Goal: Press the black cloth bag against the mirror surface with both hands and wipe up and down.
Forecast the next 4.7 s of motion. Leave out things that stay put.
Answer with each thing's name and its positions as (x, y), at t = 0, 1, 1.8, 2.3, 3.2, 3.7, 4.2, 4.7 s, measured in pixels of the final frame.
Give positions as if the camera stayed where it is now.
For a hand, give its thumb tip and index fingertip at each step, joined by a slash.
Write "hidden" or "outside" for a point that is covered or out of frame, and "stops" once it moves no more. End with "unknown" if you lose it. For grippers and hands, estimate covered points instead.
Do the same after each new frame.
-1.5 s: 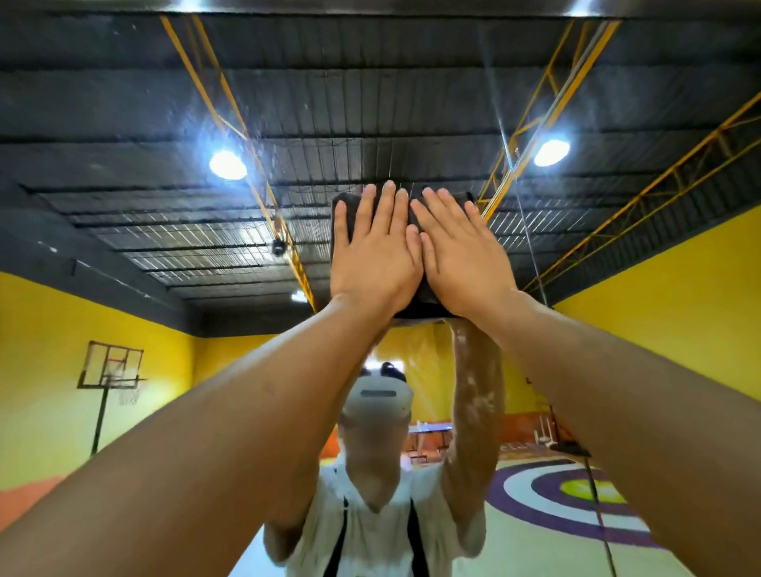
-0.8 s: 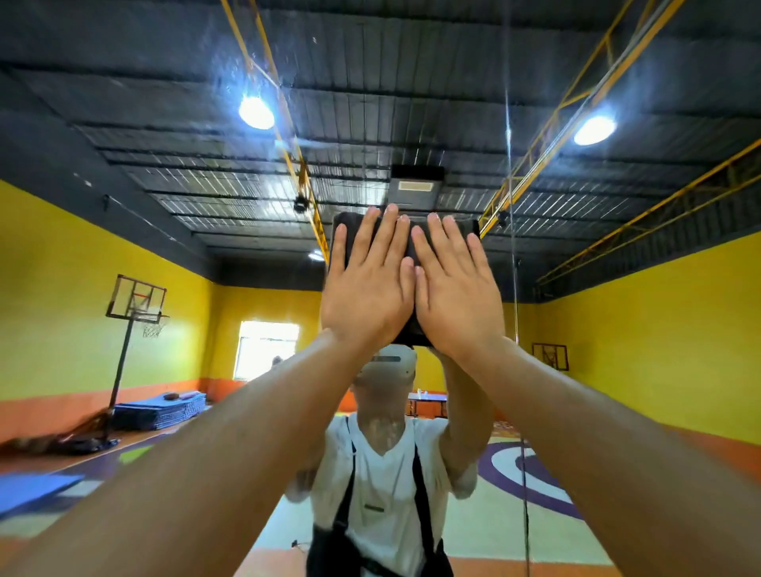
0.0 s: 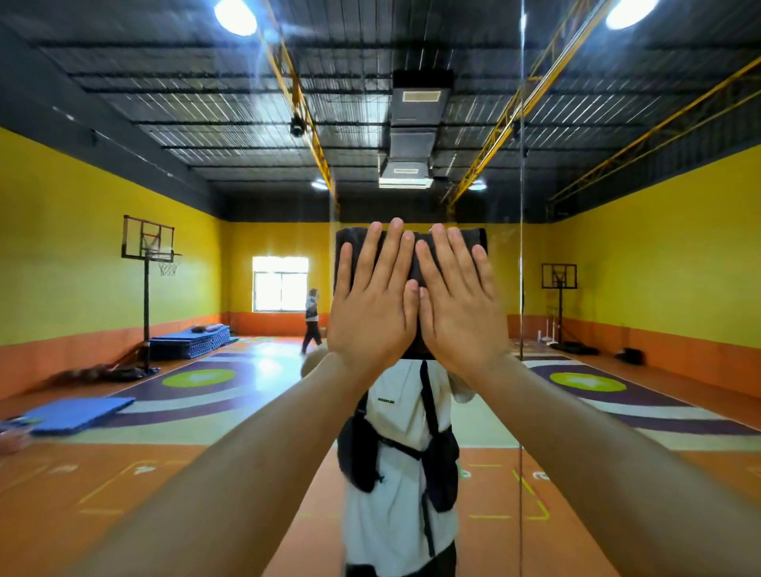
black cloth bag: (411, 289) (405, 511) outside outside outside outside (481, 390) (481, 193)
left hand: (407, 279)/(402, 232) (401, 515)/(399, 462) outside outside outside outside (488, 400)/(475, 344) (495, 193)/(482, 145)
right hand: (425, 285)/(431, 238) (417, 517)/(419, 464) outside outside outside outside (501, 407)/(493, 354) (503, 205)/(493, 151)

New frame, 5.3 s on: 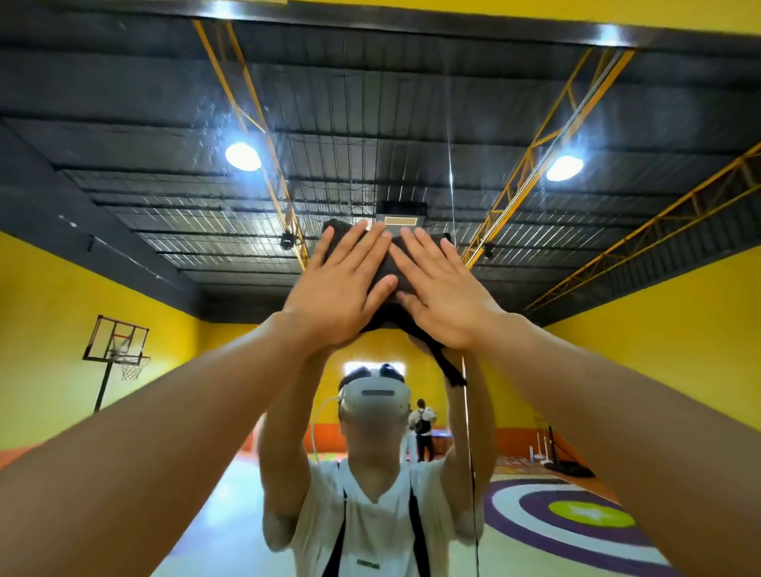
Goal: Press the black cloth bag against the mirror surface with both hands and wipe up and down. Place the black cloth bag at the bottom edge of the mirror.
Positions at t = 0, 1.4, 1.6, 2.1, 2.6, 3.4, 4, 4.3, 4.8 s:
black cloth bag: (392, 280) outside outside hidden hidden hidden hidden hidden hidden
left hand: (389, 276)/(382, 231) outside outside unknown
right hand: (397, 288)/(393, 238) outside outside unknown

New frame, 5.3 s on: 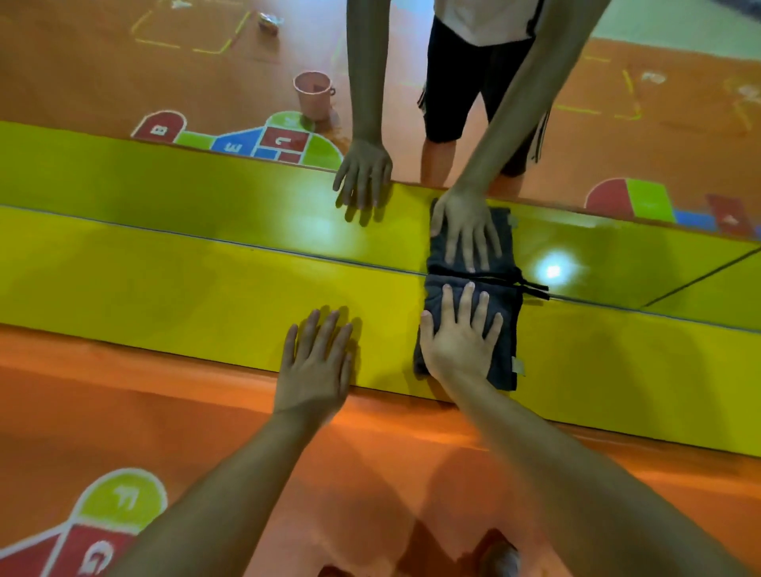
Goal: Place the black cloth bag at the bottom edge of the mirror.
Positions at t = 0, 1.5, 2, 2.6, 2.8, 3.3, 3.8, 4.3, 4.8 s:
black cloth bag: (468, 332) (281, 301) (140, 277) (0, 251) outside outside outside outside outside
left hand: (345, 356)/(343, 324) (178, 271)/(204, 254) (43, 253)/(74, 240) outside outside outside outside outside outside
right hand: (429, 313)/(451, 287) (249, 273)/(288, 257) (107, 249)/(153, 236) outside/(18, 212) outside outside outside outside outside

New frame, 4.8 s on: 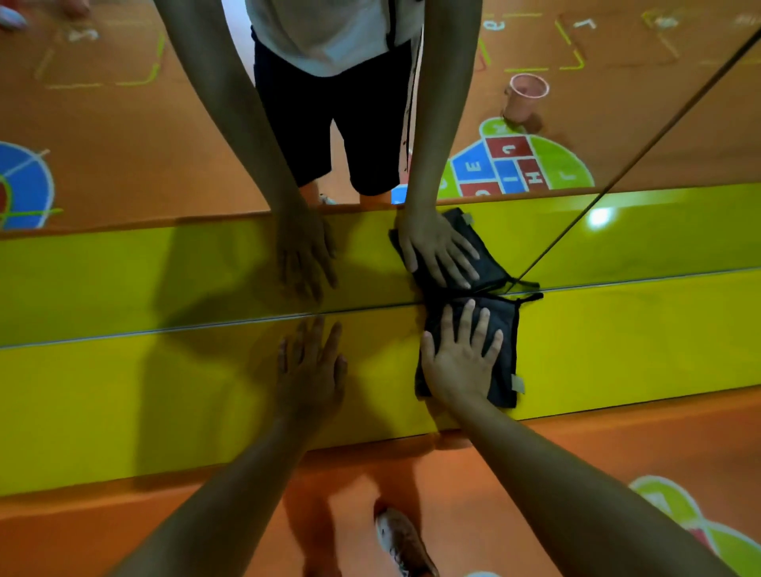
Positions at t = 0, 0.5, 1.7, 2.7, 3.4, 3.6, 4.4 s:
black cloth bag: (468, 352) (323, 367) (28, 404) outside outside outside outside
left hand: (339, 359)/(333, 330) (200, 373)/(211, 343) outside outside outside outside outside
right hand: (431, 334)/(452, 308) (282, 350)/(314, 320) outside/(36, 351) outside outside outside outside

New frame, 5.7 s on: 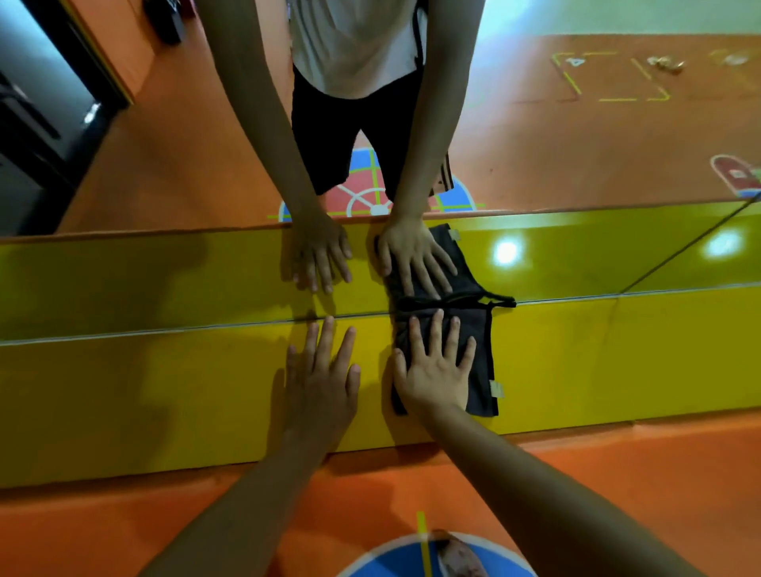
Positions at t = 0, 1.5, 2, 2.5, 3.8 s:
black cloth bag: (445, 362) (127, 388) outside outside outside
left hand: (352, 365)/(346, 329) (13, 388)/(20, 350) outside outside outside
right hand: (398, 347)/(418, 313) (77, 374)/(119, 337) outside outside outside

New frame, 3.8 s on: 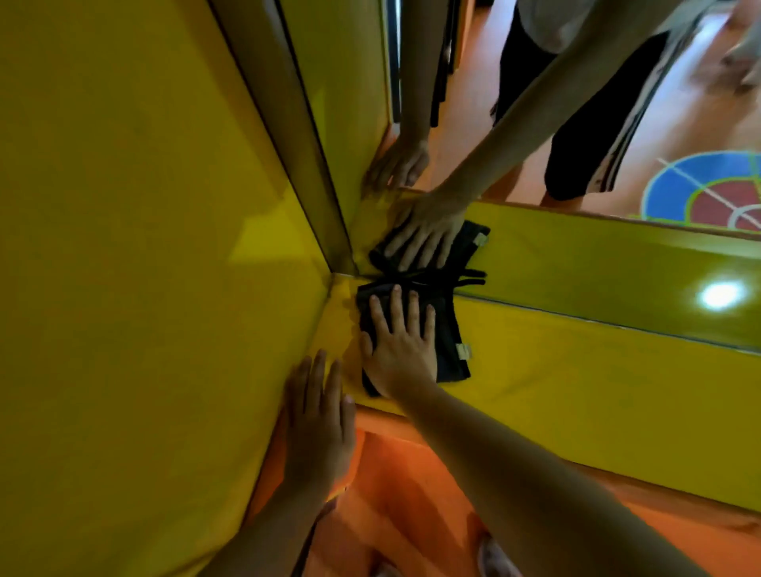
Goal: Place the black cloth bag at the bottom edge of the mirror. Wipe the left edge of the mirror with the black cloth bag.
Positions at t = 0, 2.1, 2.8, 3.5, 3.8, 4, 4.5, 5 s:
black cloth bag: (413, 335) (462, 530) (415, 494) (398, 446) (437, 407) (428, 366) (342, 143) hidden
left hand: (346, 394)/(335, 364) (476, 533)/(452, 470) (369, 497)/(366, 447) (383, 484)/(352, 419) (361, 365)/(348, 366) (372, 280)/(376, 287) (308, 61)/outside unknown
right hand: (365, 329)/(379, 293) (498, 561)/(490, 466) (495, 469)/(470, 443) (420, 389)/(390, 384) (481, 310)/(440, 288) (478, 292)/(432, 260) (474, 37)/outside unknown

